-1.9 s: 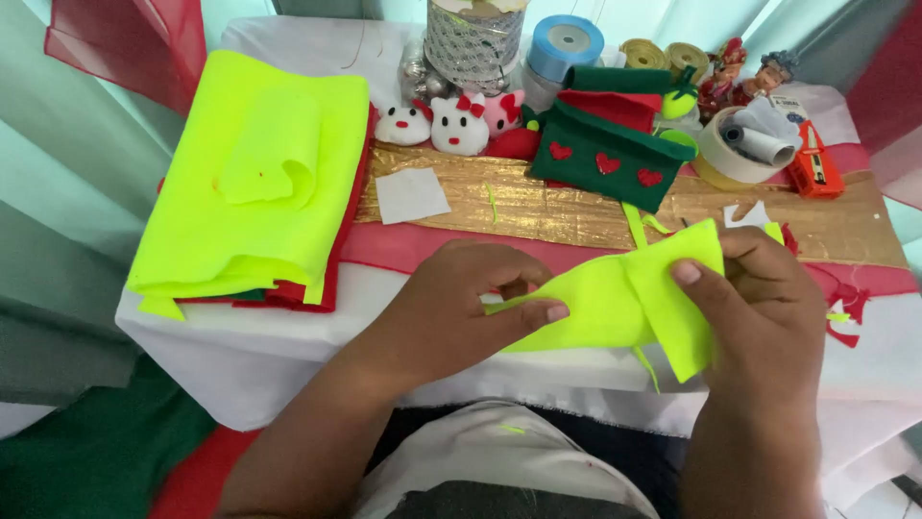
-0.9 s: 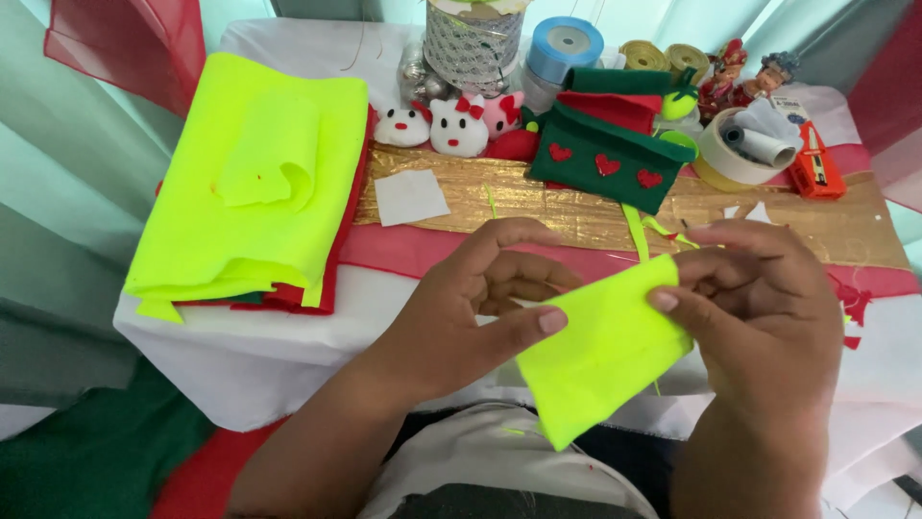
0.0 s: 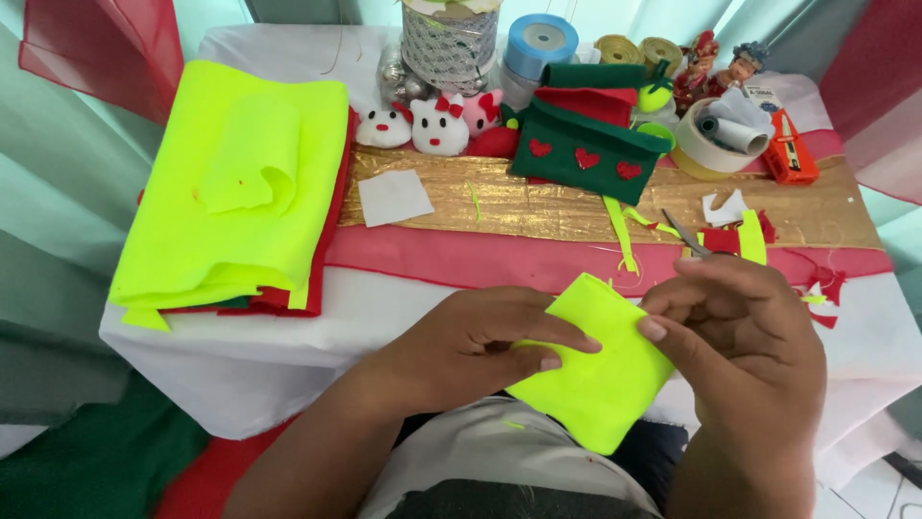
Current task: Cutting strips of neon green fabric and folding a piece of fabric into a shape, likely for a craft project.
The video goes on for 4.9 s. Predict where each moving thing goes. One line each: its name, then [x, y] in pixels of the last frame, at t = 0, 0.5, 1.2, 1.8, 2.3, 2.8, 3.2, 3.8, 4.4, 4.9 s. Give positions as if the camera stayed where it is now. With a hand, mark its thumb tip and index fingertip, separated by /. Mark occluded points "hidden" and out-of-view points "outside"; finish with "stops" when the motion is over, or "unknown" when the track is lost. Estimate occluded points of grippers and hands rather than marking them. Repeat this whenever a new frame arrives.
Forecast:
folded neon green felt pouch: [598, 368] [591, 397] [597, 407] [604, 376] [602, 372] [599, 304] [574, 184] [474, 261] [434, 261] [434, 261]
needle with thin thread: [621, 270] [621, 270] [621, 270] hidden hidden hidden hidden hidden [600, 260] [633, 266]
left hand: [559, 357]/[591, 340] [558, 333]/[585, 287] [505, 251]/[511, 264] [562, 367]/[596, 329] [556, 356]/[591, 276] [548, 312]/[553, 223] [481, 208]/[528, 200] [437, 234]/[441, 182] [530, 289]/[568, 286] [547, 295]/[568, 279]
right hand: [645, 326]/[686, 270] [620, 349]/[644, 292] [618, 355]/[637, 290] [629, 301]/[650, 263] [620, 296]/[638, 261] [666, 268]/[665, 271] [628, 259]/[623, 217] [640, 276]/[615, 264] [615, 264]/[616, 252] [650, 255]/[650, 253]

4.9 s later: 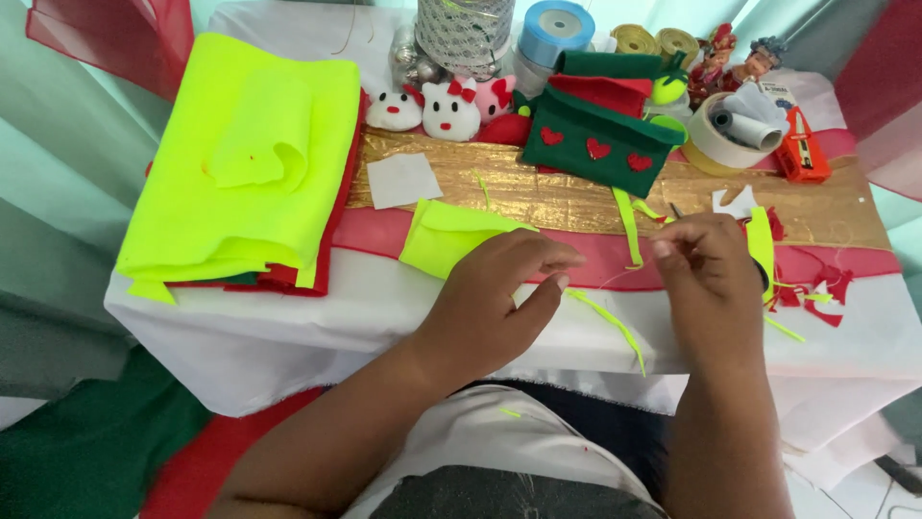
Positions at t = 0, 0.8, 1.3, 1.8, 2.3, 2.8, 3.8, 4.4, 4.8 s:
needle with thin thread: [643, 257] [575, 287] [563, 251] [564, 263] [601, 273] [562, 268] [583, 269] [588, 287] [589, 291]
left hand: [557, 280]/[579, 265] [571, 274]/[569, 301] [551, 252]/[560, 284] [557, 255]/[563, 285] [570, 271]/[593, 301] [550, 243]/[568, 263] [575, 285]/[577, 312] [574, 300]/[565, 335] [571, 303]/[571, 333]
right hand: [661, 246]/[660, 244] [566, 349]/[552, 348] [609, 389]/[603, 406] [580, 432]/[577, 442] [649, 232]/[652, 228] [592, 292]/[587, 295] [600, 257]/[590, 247] [600, 278]/[593, 274] [603, 279]/[602, 276]

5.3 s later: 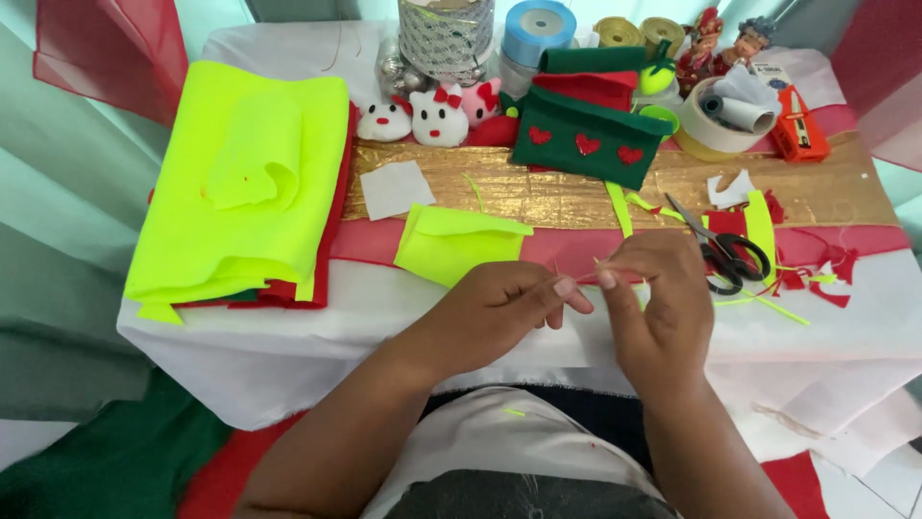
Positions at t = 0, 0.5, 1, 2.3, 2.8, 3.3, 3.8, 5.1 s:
needle with thin thread: [583, 275] [567, 288] [560, 294] [570, 286] [574, 284] [572, 284] [568, 281] [583, 278]
left hand: [570, 277]/[579, 313] [561, 287]/[570, 298] [562, 291]/[569, 306] [555, 276]/[569, 288] [560, 282]/[571, 289] [559, 283]/[569, 296] [553, 275]/[560, 292] [568, 291]/[581, 271]
right hand: [602, 267]/[603, 267] [561, 315]/[560, 310] [576, 294]/[569, 298] [584, 273]/[575, 275] [586, 275]/[579, 273] [585, 278]/[586, 271] [588, 274]/[567, 273] [599, 267]/[593, 263]

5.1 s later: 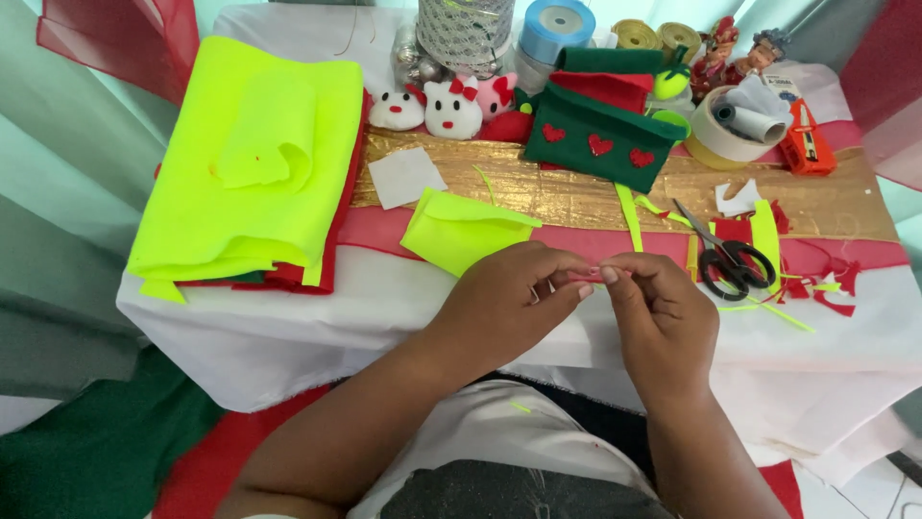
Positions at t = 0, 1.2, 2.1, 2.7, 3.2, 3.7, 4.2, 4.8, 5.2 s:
needle with thin thread: [595, 274] [590, 278] [588, 276] [585, 280] [582, 275] [587, 270] [575, 280] [582, 287] [578, 296]
left hand: [581, 286]/[594, 267] [575, 278]/[580, 274] [579, 284]/[580, 277] [570, 278]/[572, 273] [571, 277]/[572, 272] [561, 275]/[566, 271] [567, 280]/[566, 279] [579, 284]/[583, 312] [572, 279]/[577, 297]
right hand: [610, 264]/[605, 260] [610, 271]/[601, 271] [603, 266]/[596, 266] [598, 279]/[590, 272] [593, 272]/[584, 270] [610, 264]/[605, 261] [579, 278]/[590, 268] [570, 287]/[569, 307] [577, 304]/[577, 299]

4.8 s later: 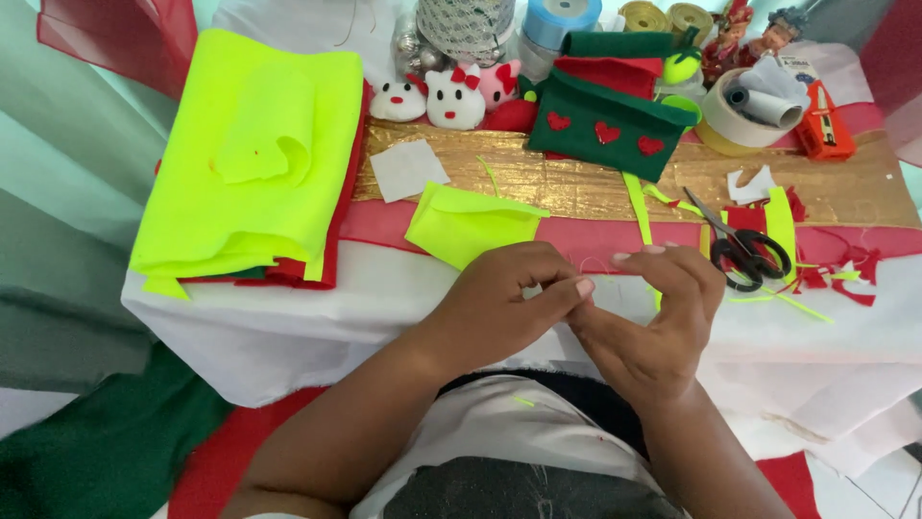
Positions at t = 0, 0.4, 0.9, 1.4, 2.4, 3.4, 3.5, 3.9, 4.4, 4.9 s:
needle with thin thread: [588, 280] [583, 290] [590, 280] [593, 273] [594, 276] [596, 274] [600, 274] stops
left hand: [584, 278]/[588, 306] [577, 272]/[582, 290] [570, 269]/[577, 288] [575, 269]/[583, 280] [578, 282]/[588, 276] [571, 272]/[579, 271] [572, 273]/[580, 272] [571, 273]/[575, 270] stops
right hand: [575, 280]/[574, 301] [582, 298]/[583, 293] [607, 280]/[598, 275] [600, 275]/[615, 258] [609, 268]/[596, 271] [621, 272]/[612, 282] [628, 273]/[621, 282] [641, 279]/[637, 284] stops

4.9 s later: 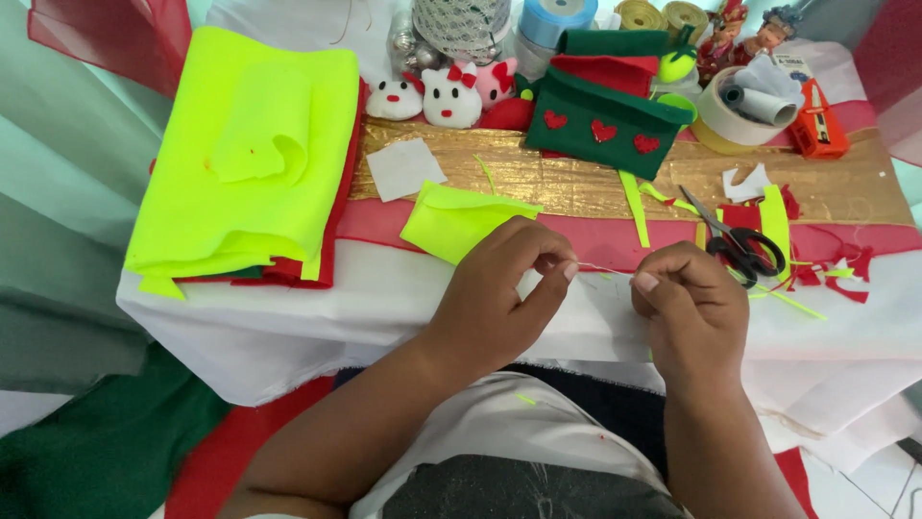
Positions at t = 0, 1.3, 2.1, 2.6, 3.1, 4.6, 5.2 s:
needle with thin thread: [605, 270] [609, 277] [582, 261] [577, 281] [590, 275] [625, 271] [614, 264]
left hand: [565, 267]/[575, 262] [573, 286]/[583, 289] [576, 267]/[588, 278] [568, 260]/[587, 264] [578, 286]/[586, 247] [618, 285]/[624, 268] [609, 277]/[614, 262]
right hand: [641, 278]/[638, 283] [643, 271]/[638, 270] [584, 294]/[575, 290] [579, 296]/[570, 299] [615, 271]/[600, 274] [629, 280]/[627, 270] [620, 269]/[624, 262]

